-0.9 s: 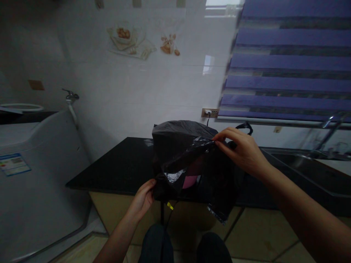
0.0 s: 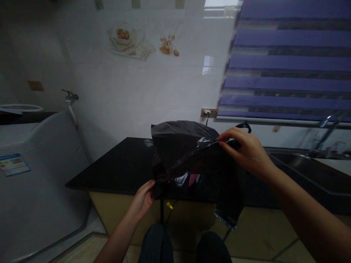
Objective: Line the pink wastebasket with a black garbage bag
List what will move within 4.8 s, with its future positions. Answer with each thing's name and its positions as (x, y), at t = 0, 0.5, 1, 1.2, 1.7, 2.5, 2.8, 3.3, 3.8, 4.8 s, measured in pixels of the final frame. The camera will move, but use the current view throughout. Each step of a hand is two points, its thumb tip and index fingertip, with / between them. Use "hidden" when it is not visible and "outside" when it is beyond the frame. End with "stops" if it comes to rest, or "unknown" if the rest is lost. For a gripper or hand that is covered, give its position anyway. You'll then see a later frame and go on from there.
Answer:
left hand: (156, 182)/(156, 180) (155, 183)/(155, 181) (155, 183)/(154, 180) (155, 184)/(154, 181) (155, 183)/(155, 181) (154, 157)/(157, 156) (156, 156)/(158, 156) stops
right hand: (221, 141)/(219, 141) (223, 141)/(221, 141) (226, 142)/(224, 142) (227, 143)/(223, 142) (223, 144)/(220, 143) (220, 146)/(218, 145) (220, 150)/(217, 147) (221, 152)/(214, 147) (223, 154)/(221, 153) (232, 158)/(229, 156)

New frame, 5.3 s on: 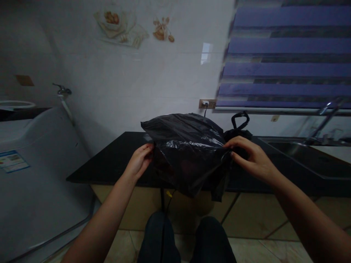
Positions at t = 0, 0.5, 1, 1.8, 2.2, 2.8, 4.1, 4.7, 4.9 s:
left hand: (154, 147)/(154, 147) (153, 150)/(154, 147) (153, 149)/(153, 147) (153, 149)/(152, 149) (153, 149)/(152, 148) (153, 150)/(152, 149) (151, 153)/(150, 151) stops
right hand: (230, 150)/(224, 148) (221, 142)/(213, 143) (197, 136)/(196, 131) (201, 133)/(200, 132) (204, 133)/(204, 131) (212, 132)/(212, 131) (221, 135)/(218, 133) (223, 136)/(221, 133) (224, 136)/(221, 133)

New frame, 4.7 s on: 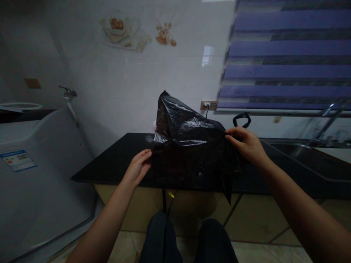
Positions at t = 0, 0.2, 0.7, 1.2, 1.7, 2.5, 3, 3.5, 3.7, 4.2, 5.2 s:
black garbage bag: (190, 145) (190, 145) (190, 145) (191, 147) (191, 148) (191, 153) (190, 154) (189, 154) (189, 155) (191, 155) (195, 154)
left hand: (153, 153)/(152, 151) (153, 153)/(153, 151) (152, 154)/(152, 152) (148, 146)/(150, 145) (154, 136)/(156, 135) (160, 138)/(160, 135) (160, 139)/(160, 136) stops
right hand: (225, 135)/(223, 133) (226, 135)/(223, 133) (225, 135)/(224, 133) (223, 137)/(221, 135) (220, 140)/(218, 138) (211, 138)/(209, 134) (206, 135)/(204, 130) (205, 134)/(205, 132) (207, 134)/(206, 134) (212, 134)/(211, 133) (221, 134)/(221, 134)

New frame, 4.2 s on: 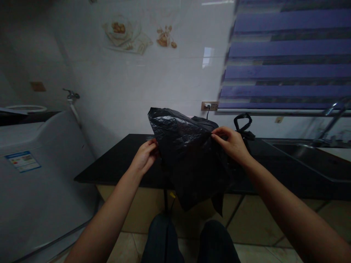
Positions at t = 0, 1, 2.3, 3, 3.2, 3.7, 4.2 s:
left hand: (161, 144)/(159, 141) (161, 142)/(160, 140) (158, 145)/(159, 140) (157, 146)/(157, 142) (157, 146)/(156, 142) (154, 146)/(155, 142) (153, 147)/(153, 142)
right hand: (212, 135)/(211, 134) (221, 135)/(220, 134) (227, 137)/(227, 137) (227, 138)/(227, 137) (228, 138)/(228, 137) (230, 140)/(231, 138) (231, 141)/(229, 138)

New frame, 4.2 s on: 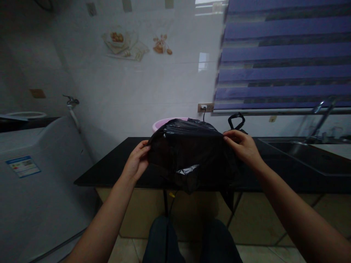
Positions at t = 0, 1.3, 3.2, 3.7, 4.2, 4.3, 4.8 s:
black garbage bag: (191, 154) (191, 160) (186, 156) (181, 156) (184, 157) (184, 159) (184, 161)
right hand: (223, 138)/(222, 136) (203, 134)/(201, 130) (202, 125)/(202, 124) (204, 123)/(205, 123) (212, 119)/(213, 119) (214, 120)/(215, 119) (218, 118)/(217, 116)

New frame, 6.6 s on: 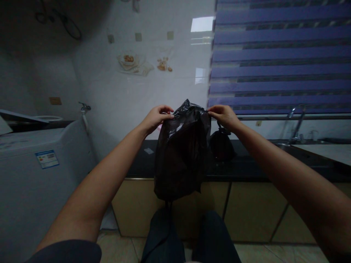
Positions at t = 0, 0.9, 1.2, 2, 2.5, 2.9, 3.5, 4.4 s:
black garbage bag: (182, 150) (185, 153) (187, 151) (192, 148) (194, 149) (193, 148) (195, 146) (193, 145)
left hand: (174, 117)/(173, 112) (173, 117)/(172, 114) (173, 115)/(171, 112) (171, 119)/(172, 112) (171, 118)/(170, 113) (170, 118)/(170, 114) (170, 118)/(173, 115) (166, 116)/(167, 114)
right hand: (206, 113)/(205, 113) (204, 118)/(206, 114) (206, 116)/(207, 112) (208, 112)/(207, 110) (207, 117)/(207, 112) (209, 116)/(208, 112) (213, 115)/(212, 116) (211, 115)/(212, 111)

